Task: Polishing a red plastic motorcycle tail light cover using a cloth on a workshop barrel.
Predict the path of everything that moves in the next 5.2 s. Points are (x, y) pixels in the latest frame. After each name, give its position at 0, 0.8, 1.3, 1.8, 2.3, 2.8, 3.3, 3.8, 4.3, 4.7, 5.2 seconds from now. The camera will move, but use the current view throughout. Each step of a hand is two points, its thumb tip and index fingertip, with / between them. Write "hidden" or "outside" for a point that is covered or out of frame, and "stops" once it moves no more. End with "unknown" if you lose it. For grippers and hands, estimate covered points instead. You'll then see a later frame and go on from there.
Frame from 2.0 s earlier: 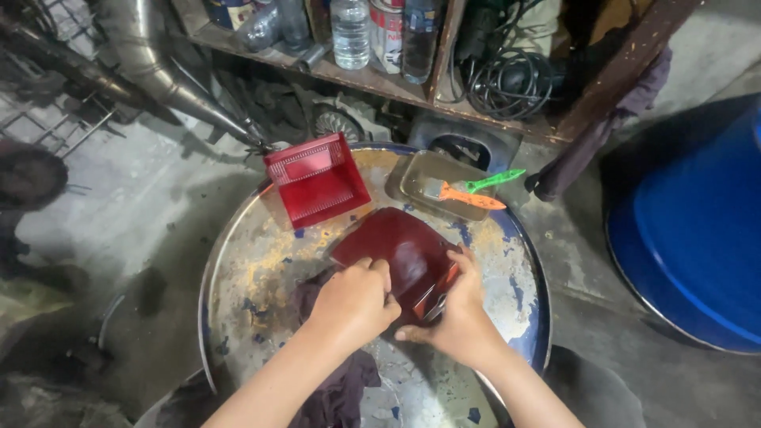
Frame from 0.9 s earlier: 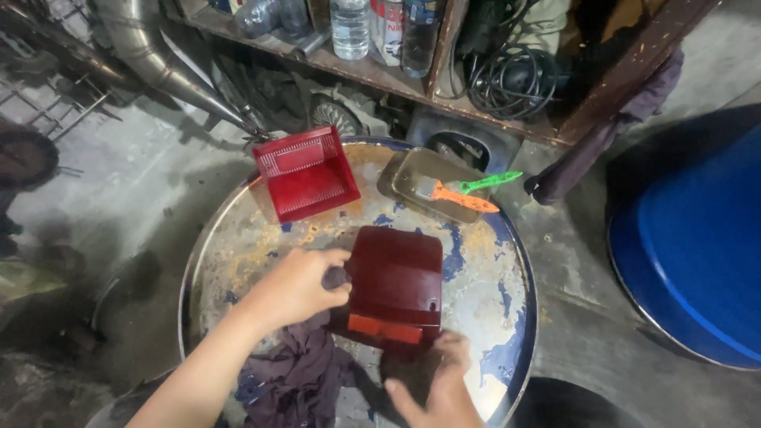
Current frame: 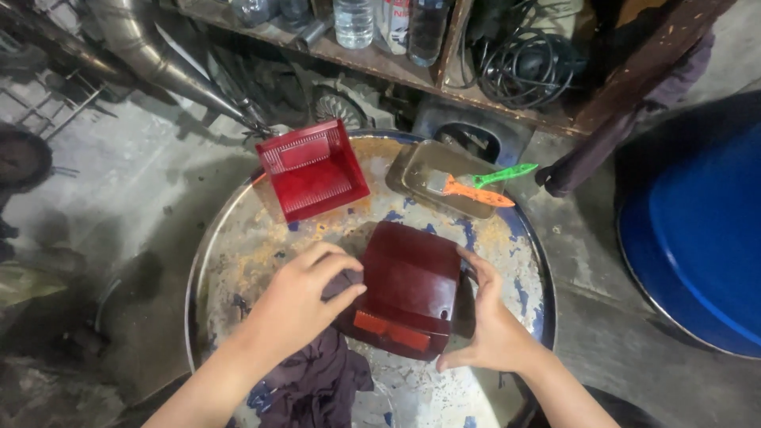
dark red tail light cover: (405, 289) (410, 283) (410, 269) (409, 271) stops
dark purple polishing cloth: (314, 374) (326, 333) (329, 305) (329, 305) (327, 308) (330, 307) (331, 300) (333, 296) (331, 302) (331, 294) (333, 295)
left hand: (359, 289)/(359, 273) (416, 328)/(432, 298) (424, 332)/(426, 325) (430, 326)/(432, 329) (404, 328)/(429, 306) (412, 327)/(430, 309) (421, 327)/(430, 315) (422, 333)/(428, 327) (439, 312)/(438, 311) (417, 336)/(429, 321) (439, 316)/(430, 323)
right hand: (438, 369)/(465, 254) (423, 361)/(458, 255) (422, 360)/(457, 256) (426, 331)/(451, 256) (421, 364)/(452, 252) (422, 364)/(452, 254) (425, 366)/(451, 252) (422, 365)/(450, 254) (423, 370)/(449, 253) (423, 365)/(447, 253) (424, 327)/(445, 255)

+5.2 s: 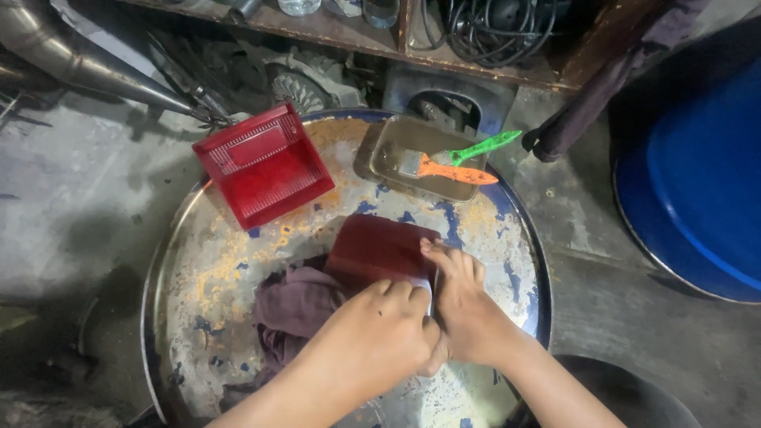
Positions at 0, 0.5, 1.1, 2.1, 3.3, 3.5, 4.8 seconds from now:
dark red tail light cover: (380, 269) (380, 268) (379, 267) (381, 271) (380, 270) (379, 274) (381, 286)
left hand: (418, 328)/(408, 337) (406, 332)/(408, 336) (409, 326)/(416, 318) (409, 336)/(409, 342) (406, 332)/(407, 333) (404, 335)/(403, 334) (320, 379)/(367, 367)
right hand: (408, 333)/(424, 251) (408, 333)/(420, 254) (408, 347)/(421, 252) (407, 353)/(421, 257) (400, 386)/(420, 255) (415, 342)/(419, 261) (400, 380)/(420, 256)

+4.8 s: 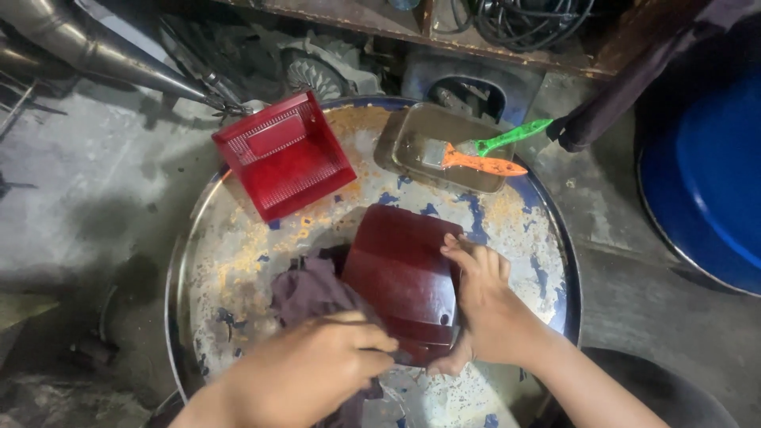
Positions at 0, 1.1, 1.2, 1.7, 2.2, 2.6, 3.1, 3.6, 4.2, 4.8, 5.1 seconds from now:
dark purple polishing cloth: (319, 309) (298, 328) (299, 322) (298, 321) (299, 319) (309, 377) (300, 314) (297, 311) (299, 310) (308, 386) (319, 386)
left hand: (348, 376)/(395, 364) (400, 344)/(399, 378) (392, 345)/(410, 346) (372, 359)/(386, 334) (375, 362)/(390, 328) (366, 324)/(371, 286) (384, 361)/(425, 333) (387, 371)/(422, 320) (395, 359)/(407, 328) (392, 360)/(395, 350) (353, 353)/(366, 317)

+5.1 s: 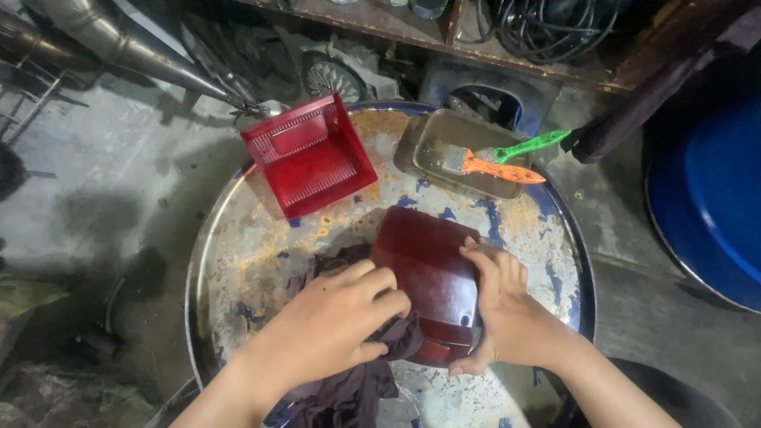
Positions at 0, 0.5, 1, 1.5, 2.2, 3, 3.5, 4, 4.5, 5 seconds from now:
dark purple polishing cloth: (345, 380) (345, 380) (353, 382) (346, 381) (354, 380) (336, 364) (330, 306) (335, 389) (329, 305) (328, 306)
left hand: (377, 350)/(392, 314) (376, 347)/(402, 320) (370, 328)/(399, 317) (398, 361)/(397, 317) (379, 348)/(404, 321) (340, 304)/(373, 295) (422, 335)/(437, 334) (411, 396)/(420, 343) (438, 364)/(453, 351) (446, 354)/(453, 353)

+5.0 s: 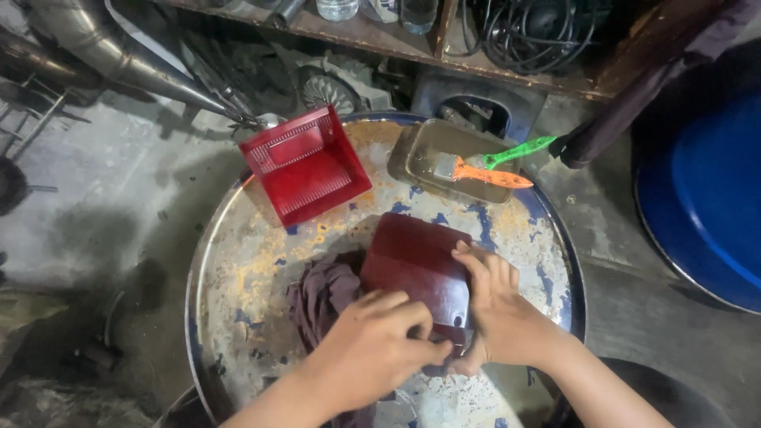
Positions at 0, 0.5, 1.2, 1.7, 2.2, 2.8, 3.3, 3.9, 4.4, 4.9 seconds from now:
dark purple polishing cloth: (323, 309) (330, 374) (334, 376) (337, 376) (346, 384) (319, 312) (332, 382) stops
left hand: (438, 353)/(445, 352) (387, 340)/(387, 341) (389, 342)/(397, 336) (373, 335)/(383, 331) (412, 329)/(431, 316) (430, 319)/(427, 312) (396, 353)/(401, 348) (414, 348)/(418, 333) (401, 355)/(407, 346) (404, 329)/(399, 318)

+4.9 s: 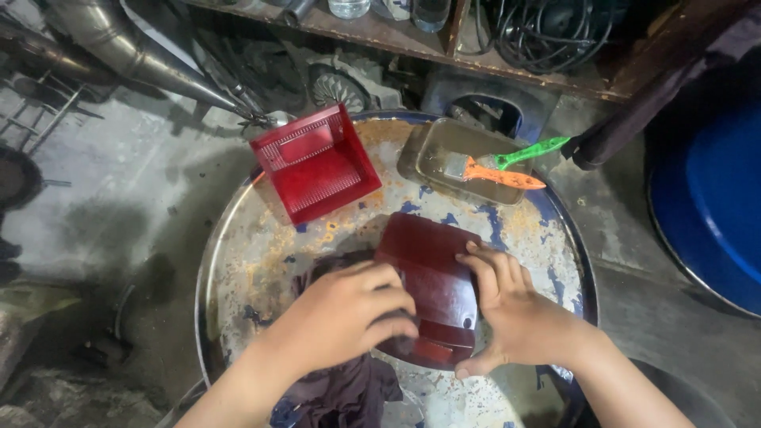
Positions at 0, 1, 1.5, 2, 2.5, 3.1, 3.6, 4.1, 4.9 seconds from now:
dark purple polishing cloth: (342, 378) (337, 374) (349, 374) (349, 370) (350, 367) (356, 371) (354, 373) (353, 368) (346, 361)
left hand: (414, 329)/(409, 318) (401, 277)/(407, 264) (417, 277)/(420, 270) (421, 322)/(430, 317) (447, 311)/(455, 306) (458, 305)/(461, 307) (447, 318)/(458, 318) (439, 292)/(447, 283) (399, 310)/(401, 309)
right hand: (448, 379)/(460, 258) (428, 362)/(429, 240) (432, 361)/(449, 237) (439, 363)/(454, 247) (440, 362)/(460, 245) (444, 361)/(455, 244) stops

